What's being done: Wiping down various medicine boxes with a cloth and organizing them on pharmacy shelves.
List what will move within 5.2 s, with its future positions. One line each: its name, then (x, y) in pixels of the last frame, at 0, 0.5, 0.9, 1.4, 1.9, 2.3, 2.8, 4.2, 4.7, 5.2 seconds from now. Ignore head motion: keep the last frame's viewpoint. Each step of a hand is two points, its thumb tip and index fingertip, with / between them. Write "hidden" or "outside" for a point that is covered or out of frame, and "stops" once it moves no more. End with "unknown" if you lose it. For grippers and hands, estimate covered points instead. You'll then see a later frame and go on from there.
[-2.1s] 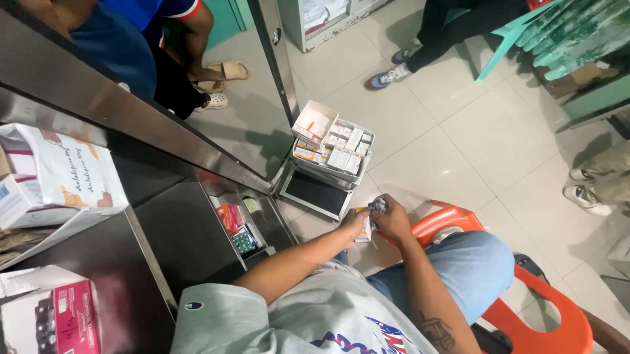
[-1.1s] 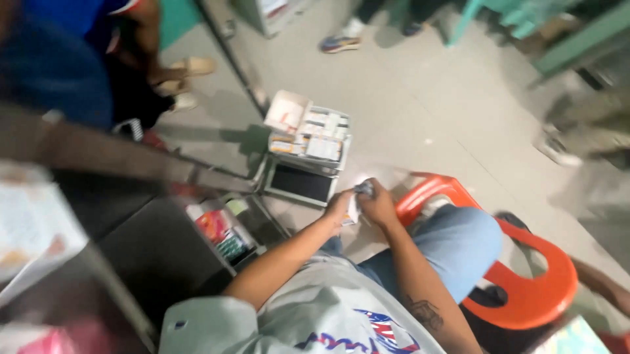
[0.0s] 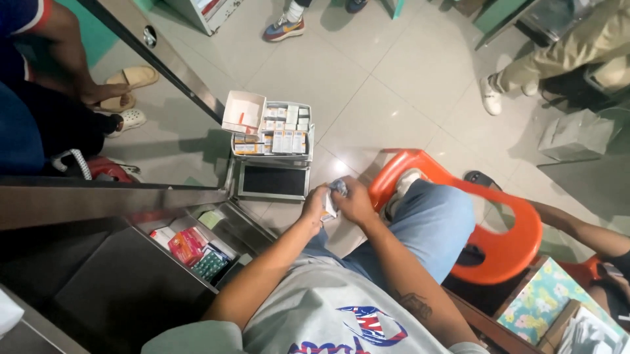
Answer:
right hand: (333, 193)/(335, 183) (334, 189)/(335, 179) (336, 186)/(338, 178) (335, 185)/(335, 178) (336, 184)/(337, 177) (336, 184)/(336, 179) (337, 181)/(338, 176) (334, 193)/(333, 184) (335, 189)/(335, 179) (338, 195)/(339, 187)

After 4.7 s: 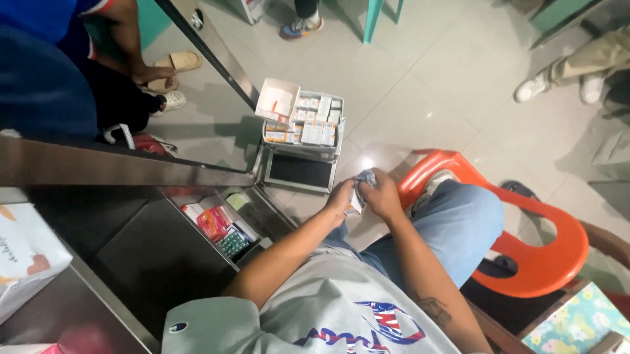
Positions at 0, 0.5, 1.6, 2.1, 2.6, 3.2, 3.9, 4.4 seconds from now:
gray patterned cloth: (365, 179) (370, 186) (478, 222) (565, 261) (619, 311) outside outside outside
white and yellow medicine box: (354, 201) (358, 199) (434, 221) (538, 240) (596, 298) outside outside outside
left hand: (359, 178)/(362, 181) (365, 178)/(369, 179) (446, 208)/(448, 209) (553, 236)/(547, 241) (618, 299)/(606, 305) outside outside outside
right hand: (362, 184)/(363, 173) (365, 190)/(367, 181) (469, 224)/(482, 211) (554, 254)/(575, 251) (616, 299)/outside outside outside outside

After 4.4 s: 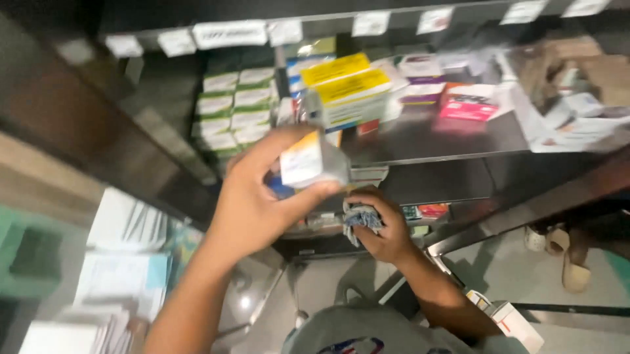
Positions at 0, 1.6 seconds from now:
gray patterned cloth: (361, 220) (436, 250)
white and yellow medicine box: (313, 162) outside
left hand: (335, 188)/(324, 139) outside
right hand: (355, 220)/(348, 200) (434, 253)/(429, 233)

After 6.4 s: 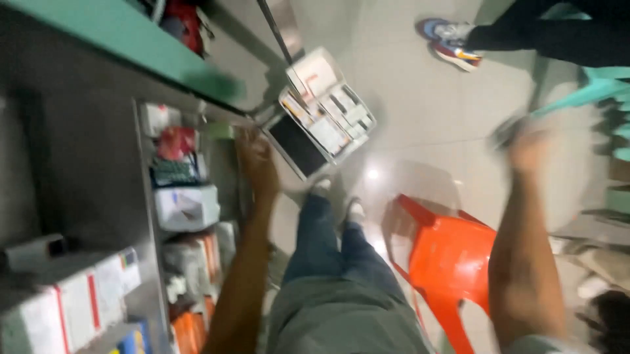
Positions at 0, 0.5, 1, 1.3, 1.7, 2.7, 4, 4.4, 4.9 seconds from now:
gray patterned cloth: (508, 132) (372, 209) (391, 179) (380, 215) (365, 268) outside outside outside outside
white and orange medicine box: (317, 79) (317, 79) (317, 79) (323, 86) (310, 102) outside outside outside outside
left hand: (263, 133)/(243, 118) (306, 113)/(306, 101) (307, 108)/(307, 98) (318, 110)/(314, 96) (305, 96)/(307, 104) (333, 309)/(352, 322) (314, 317)/(330, 322) (318, 312)/(333, 314) (316, 323)/(330, 327)
right hand: (514, 159)/(519, 141) (373, 217)/(378, 200) (385, 187)/(394, 169) (350, 302)/(351, 299) (361, 273)/(367, 259) outside outside outside outside

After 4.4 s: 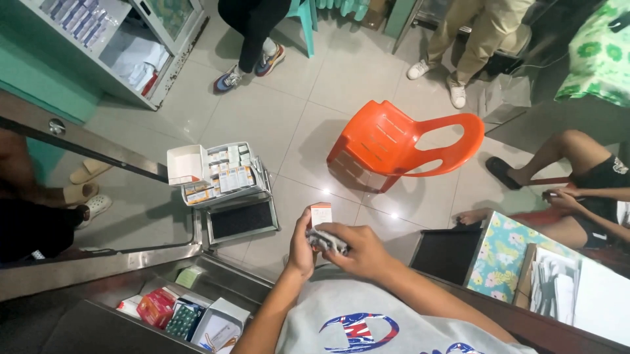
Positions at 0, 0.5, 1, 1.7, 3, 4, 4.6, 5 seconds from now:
gray patterned cloth: (326, 241) (335, 227) (337, 224) (330, 250) (327, 234) (335, 241) (331, 261) (328, 259)
white and orange medicine box: (321, 222) (326, 234) (326, 239) (319, 225) (314, 247) (324, 256) (321, 243) (319, 243)
left hand: (309, 211)/(324, 206) (314, 214)/(330, 211) (312, 212)/(328, 212) (303, 219)/(318, 210) (301, 228)/(310, 219) (316, 234)/(322, 226) (308, 235)/(323, 228) (304, 236)/(319, 232)
right hand: (322, 248)/(317, 229) (329, 236)/(324, 215) (329, 232)/(325, 211) (325, 258)/(317, 239) (323, 244)/(318, 225) (335, 250)/(328, 233) (335, 266)/(321, 248) (330, 264)/(319, 246)

